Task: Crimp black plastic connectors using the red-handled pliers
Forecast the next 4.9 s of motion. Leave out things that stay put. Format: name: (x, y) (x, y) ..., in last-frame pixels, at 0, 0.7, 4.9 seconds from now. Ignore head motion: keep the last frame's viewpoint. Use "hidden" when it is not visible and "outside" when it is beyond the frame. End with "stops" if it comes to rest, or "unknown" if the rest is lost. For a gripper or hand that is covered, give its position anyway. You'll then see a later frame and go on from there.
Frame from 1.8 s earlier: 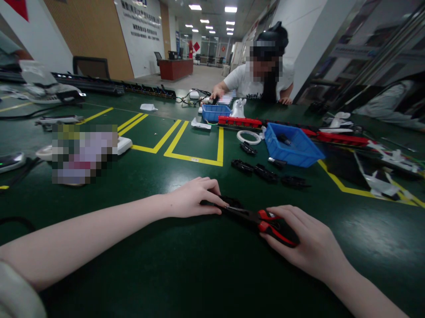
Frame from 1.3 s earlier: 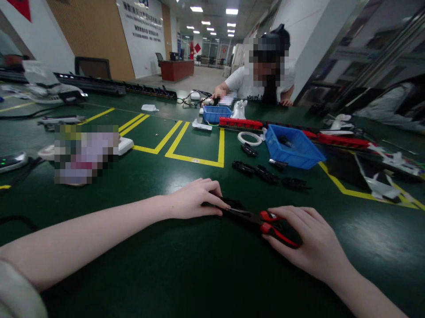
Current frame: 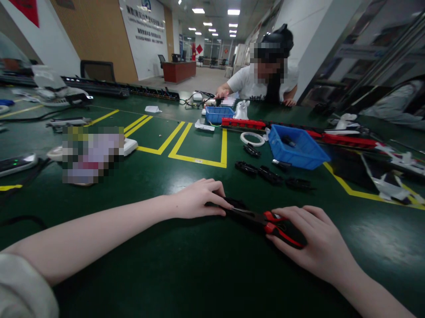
red-handled needle-nose pliers: (267, 223) (269, 221) (270, 203)

